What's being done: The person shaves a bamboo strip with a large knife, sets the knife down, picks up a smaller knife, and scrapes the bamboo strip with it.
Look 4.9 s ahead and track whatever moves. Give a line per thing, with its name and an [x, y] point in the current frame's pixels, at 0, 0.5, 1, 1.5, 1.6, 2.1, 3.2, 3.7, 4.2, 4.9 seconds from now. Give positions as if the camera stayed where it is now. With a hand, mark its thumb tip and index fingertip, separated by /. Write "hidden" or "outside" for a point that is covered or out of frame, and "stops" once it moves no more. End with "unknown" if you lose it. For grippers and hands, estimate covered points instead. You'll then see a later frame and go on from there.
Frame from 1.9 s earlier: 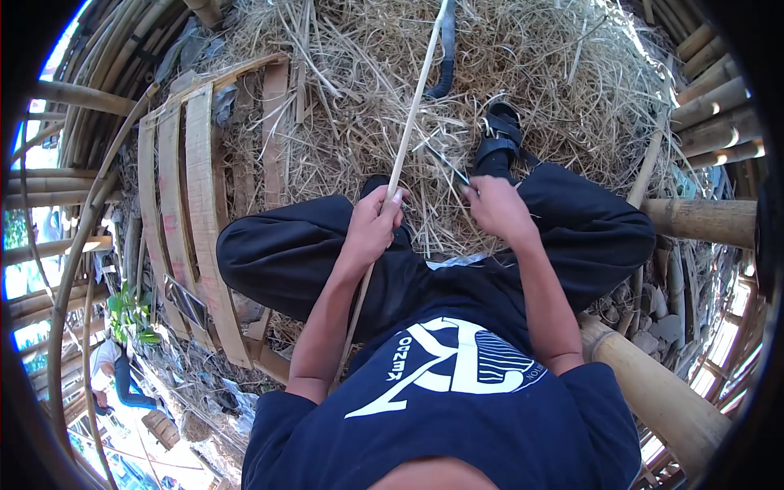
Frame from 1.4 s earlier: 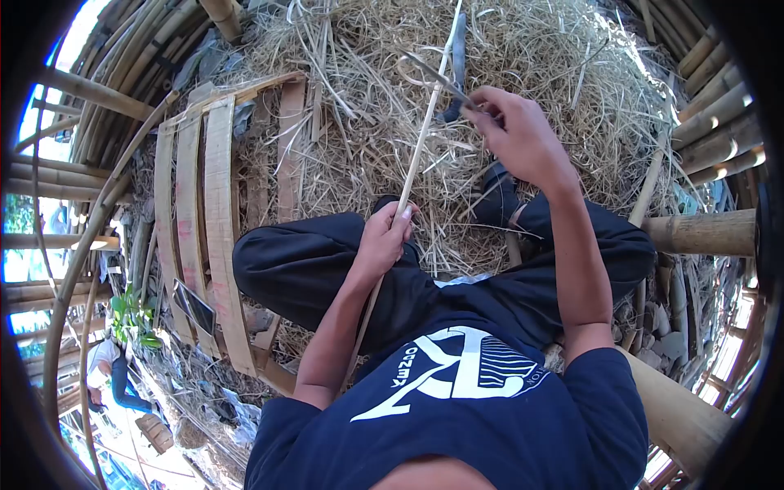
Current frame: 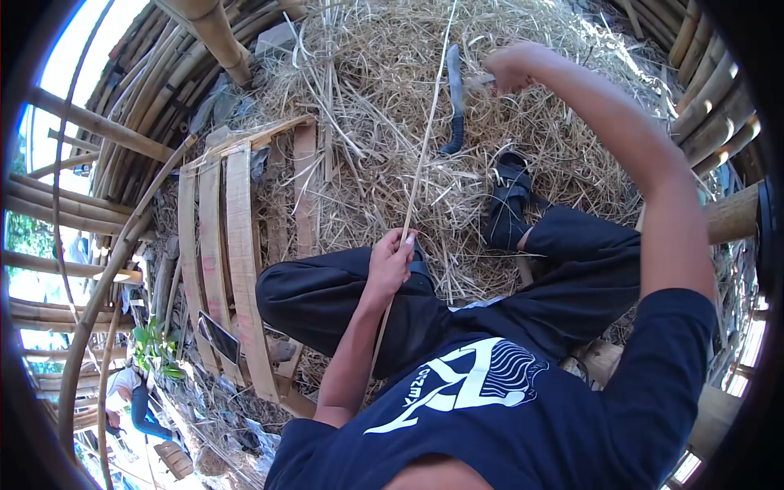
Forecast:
small pointed knife with black handle: [488, 80] [506, 139] [520, 181] [515, 188] [517, 181] [484, 198] [494, 178] [475, 174] [522, 172] [431, 218]
right hand: [506, 69]/[503, 67] [510, 129]/[519, 127] [521, 205]/[519, 214] [504, 206]/[503, 205] [508, 191]/[514, 192] [473, 205]/[476, 190] [495, 188]/[480, 177] [472, 190]/[466, 184] [518, 183]/[517, 198] [441, 230]/[452, 221]

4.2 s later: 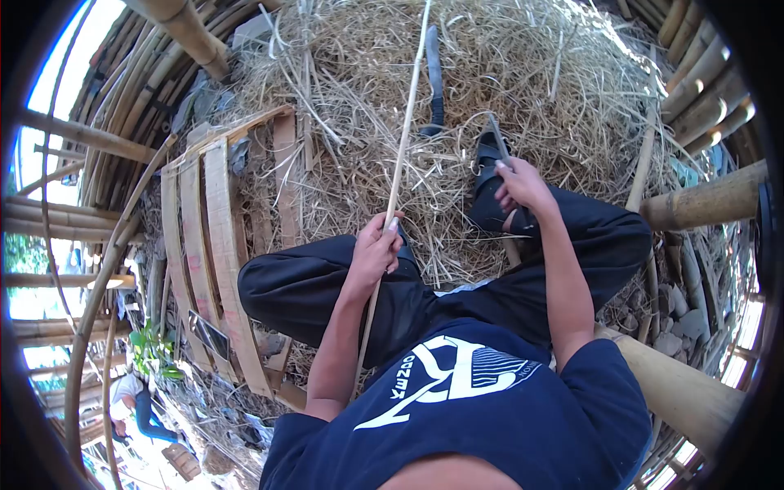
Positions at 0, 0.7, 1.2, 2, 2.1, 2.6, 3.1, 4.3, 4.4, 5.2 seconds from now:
long thin bamboo strip: [394, 192] [391, 192] [390, 193] [395, 189] [393, 188] [383, 188] [392, 189] [388, 193] [392, 196] [393, 222]
small pointed knife with black handle: [503, 152] [409, 202] [401, 211] [429, 160] [411, 192] [418, 157] [409, 195] [467, 112] [455, 123] [417, 135]
left hand: [395, 222]/[401, 215] [392, 225]/[401, 223] [389, 225]/[395, 231] [394, 220]/[399, 228] [393, 220]/[397, 227] [384, 223]/[384, 231] [392, 220]/[390, 228] [387, 225]/[392, 235] [391, 225]/[398, 235] [392, 253]/[402, 264]
right hand: [500, 163]/[499, 179] [419, 214]/[431, 204] [416, 215]/[428, 208] [438, 165]/[448, 166] [426, 195]/[438, 192] [433, 145]/[444, 149] [426, 199]/[432, 193] [453, 118]/[465, 135] [437, 129]/[442, 153] [402, 154]/[416, 165]

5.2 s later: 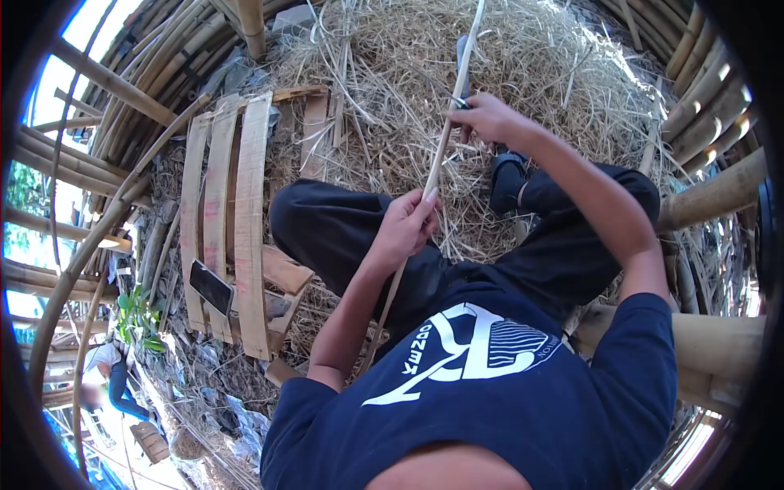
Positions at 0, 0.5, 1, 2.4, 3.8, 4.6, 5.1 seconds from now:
long thin bamboo strip: [436, 167] [416, 181] [402, 184] [435, 80] [435, 70] [428, 66] [444, 80]
small pointed knife with black handle: [461, 103] [471, 51] [466, 41] [450, 90] [446, 92] [485, 36] [470, 46]
left hand: [432, 194]/[439, 208] [419, 208]/[426, 217] [409, 211]/[414, 221] [437, 105]/[442, 114] [440, 90]/[443, 94] [434, 88]/[442, 94] [445, 101]/[451, 112]
right hand: [447, 116]/[455, 129] [467, 66]/[484, 73] [466, 63]/[485, 69] [452, 103]/[468, 105] [458, 94]/[467, 94] [476, 28]/[486, 46] [446, 53]/[456, 63]

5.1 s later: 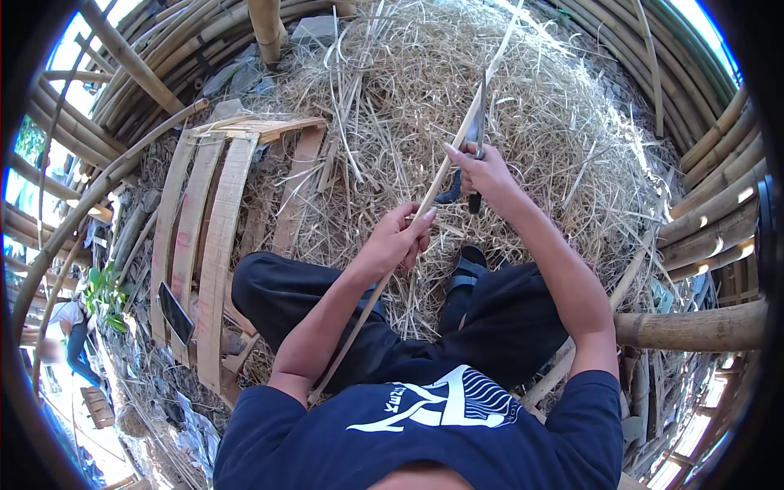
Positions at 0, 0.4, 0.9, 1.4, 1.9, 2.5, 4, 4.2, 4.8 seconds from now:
long thin bamboo strip: [436, 184] [430, 180] [419, 175] [429, 188] [446, 198] [442, 190] [435, 185] [428, 178] [425, 183]
small pointed knife with black handle: [479, 145] [464, 168] [428, 195] [551, 118] [505, 138] [472, 158] [531, 126] [472, 145] [453, 157]
left hand: [429, 212]/[434, 220] [426, 209]/[433, 218] [413, 205]/[416, 210] [420, 221]/[418, 230] [434, 229]/[434, 242] [435, 214]/[446, 222] [424, 219]/[422, 225] [421, 211]/[420, 217] [417, 217]/[412, 216]
right hand: [449, 147]/[456, 162] [442, 163]/[449, 180] [438, 203]/[447, 208] [539, 125]/[543, 138] [488, 119]/[488, 143] [445, 157]/[451, 172] [517, 133]/[521, 141] [475, 159]/[483, 167] [466, 174]/[475, 175]

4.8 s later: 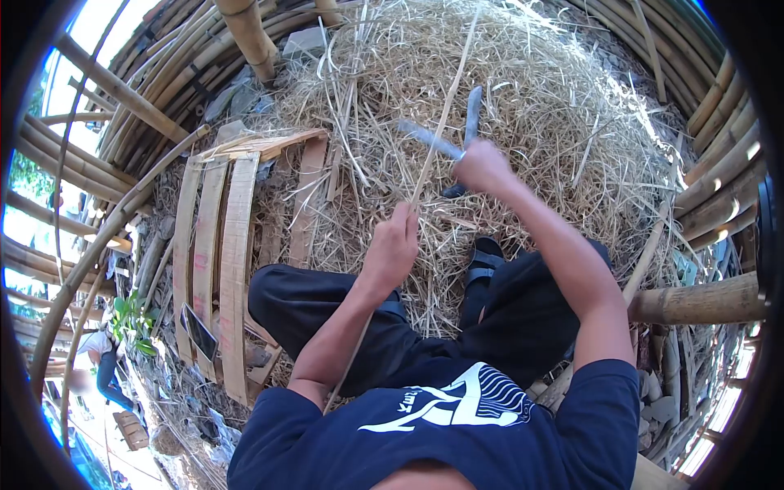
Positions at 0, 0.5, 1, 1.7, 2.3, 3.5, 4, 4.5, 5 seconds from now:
long thin bamboo strip: [421, 180] [416, 175] [409, 168] [412, 170] [415, 174] [398, 168] [414, 183] [408, 169] [413, 177]
small pointed knife with black handle: [450, 149] [427, 194] [437, 165] [429, 174] [473, 116] [425, 186] [486, 103] [440, 165] [424, 189]
left hand: [417, 215]/[414, 214] [412, 209]/[410, 207] [405, 201]/[401, 201] [408, 208]/[405, 210] [411, 205]/[407, 208] [399, 206]/[409, 199] [407, 223]/[412, 211] [407, 211]/[409, 191] [409, 219]/[402, 192]
right hand: [465, 165]/[474, 166] [448, 201]/[456, 199] [462, 164]/[468, 161] [449, 186]/[458, 184] [487, 129]/[494, 129] [443, 195]/[452, 194] [492, 126]/[498, 130] [455, 176]/[465, 177] [444, 194]/[451, 190]

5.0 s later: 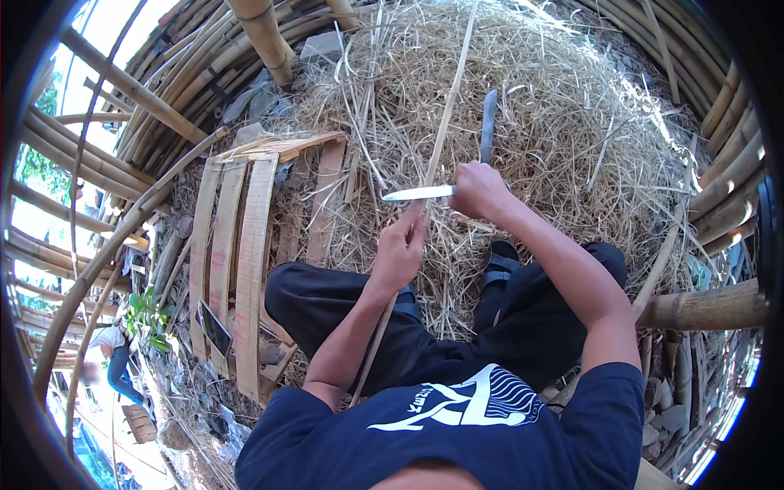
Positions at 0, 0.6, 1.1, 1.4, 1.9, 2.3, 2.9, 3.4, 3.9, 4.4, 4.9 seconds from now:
long thin bamboo strip: [429, 179] [449, 176] [419, 179] [426, 180] [437, 184] [425, 184] [413, 179] [424, 184] [428, 185] [428, 192] [435, 192]
small pointed knife with black handle: [440, 191] [507, 120] [444, 175] [437, 183] [464, 150] [435, 193] [499, 124] [439, 180] [504, 124] [455, 168] [513, 133]
left hand: [425, 220]/[418, 193] [436, 232]/[430, 198] [419, 219]/[422, 202] [424, 224]/[427, 207] [430, 226]/[438, 210] [420, 226]/[423, 208] [414, 223]/[421, 207] [414, 229]/[409, 206] [422, 229]/[424, 209] [423, 234]/[429, 218] [427, 231]/[441, 221]
right hand: [460, 196]/[467, 192] [501, 132]/[510, 142] [457, 185]/[469, 185] [459, 186]/[465, 187] [476, 162]/[483, 166] [455, 192]/[463, 190] [496, 138]/[503, 141] [460, 180]/[467, 182] [502, 134]/[510, 141] [472, 170]/[481, 169] [499, 126]/[501, 138]

